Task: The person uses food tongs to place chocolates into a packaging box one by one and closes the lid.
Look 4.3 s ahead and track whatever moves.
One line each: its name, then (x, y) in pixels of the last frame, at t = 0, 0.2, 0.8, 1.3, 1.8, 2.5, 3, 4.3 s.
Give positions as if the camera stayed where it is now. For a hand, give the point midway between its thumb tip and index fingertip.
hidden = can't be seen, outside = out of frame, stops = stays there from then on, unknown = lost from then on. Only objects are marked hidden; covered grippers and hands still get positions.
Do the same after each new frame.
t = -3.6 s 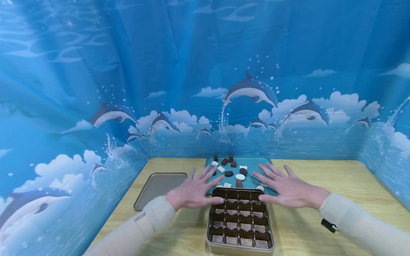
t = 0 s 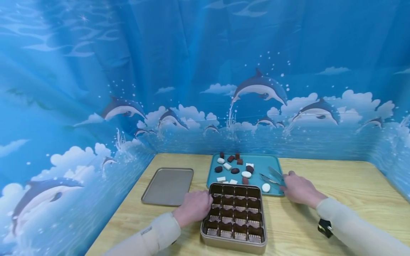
metal food tongs: (276, 178) (278, 179) (278, 189) (277, 188) (276, 184) (263, 191) (259, 180) (256, 174)
round white chocolate: (266, 188) (266, 188) (266, 188) (268, 186) (268, 181) (254, 188) (252, 198) (252, 198)
right hand: (282, 183) (285, 184) (285, 195) (286, 194) (284, 188) (272, 193) (269, 183) (264, 178)

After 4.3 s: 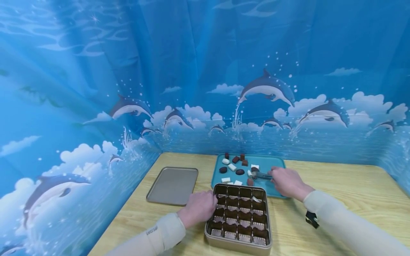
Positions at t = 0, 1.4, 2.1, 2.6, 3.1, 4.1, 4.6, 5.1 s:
metal food tongs: (263, 175) (258, 175) (259, 179) (257, 190) (251, 176) (244, 178) (243, 179) (247, 176)
oval white chocolate: (250, 174) (251, 175) (249, 178) (244, 197) stops
right hand: (270, 179) (263, 180) (264, 181) (261, 191) (255, 177) (249, 177) (247, 176) (252, 179)

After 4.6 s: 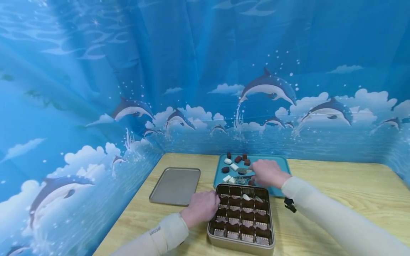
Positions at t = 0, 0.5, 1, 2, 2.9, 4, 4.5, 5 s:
rectangular white chocolate: hidden (243, 177) (242, 172) (235, 195) stops

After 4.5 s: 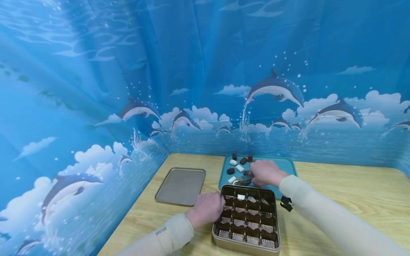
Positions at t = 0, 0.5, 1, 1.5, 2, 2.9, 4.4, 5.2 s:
metal food tongs: (245, 181) (249, 180) (249, 178) (245, 178) (239, 184) (267, 182) (277, 187) (280, 199)
rectangular white chocolate: (236, 182) (241, 181) (241, 179) (235, 178) (228, 197) stops
light brown chocolate: (257, 185) (257, 185) (257, 185) (257, 185) (257, 185) (257, 185) (265, 188) (267, 214)
right hand: (251, 180) (256, 183) (256, 181) (251, 177) (243, 184) (272, 184) (282, 189) (286, 202)

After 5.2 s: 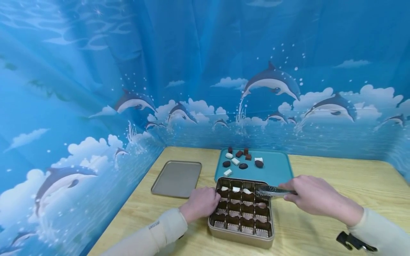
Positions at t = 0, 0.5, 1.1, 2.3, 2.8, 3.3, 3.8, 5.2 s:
metal food tongs: (274, 191) (270, 175) (260, 180) (269, 163) (268, 164) (267, 170) (263, 189) (251, 165)
dark rounded chocolate: (259, 164) (259, 164) (259, 164) (263, 161) (261, 164) (258, 170) (251, 190) (248, 202)
right hand: (280, 195) (275, 177) (265, 181) (272, 166) (272, 167) (272, 172) (269, 189) (257, 168)

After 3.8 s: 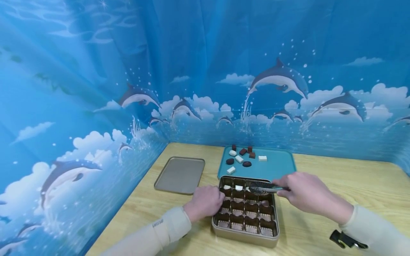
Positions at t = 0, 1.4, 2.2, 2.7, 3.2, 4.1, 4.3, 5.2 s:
metal food tongs: (267, 188) (256, 163) (259, 164) (254, 165) (256, 165) (251, 187) (251, 189) (241, 161)
dark rounded chocolate: (255, 188) (252, 201) stops
dark oval chocolate: (247, 164) (247, 164) (247, 164) (246, 165) (247, 166) (239, 188) (239, 200) (239, 200)
right hand: (274, 188) (261, 167) (263, 166) (258, 167) (262, 167) (260, 188) (257, 189) (245, 163)

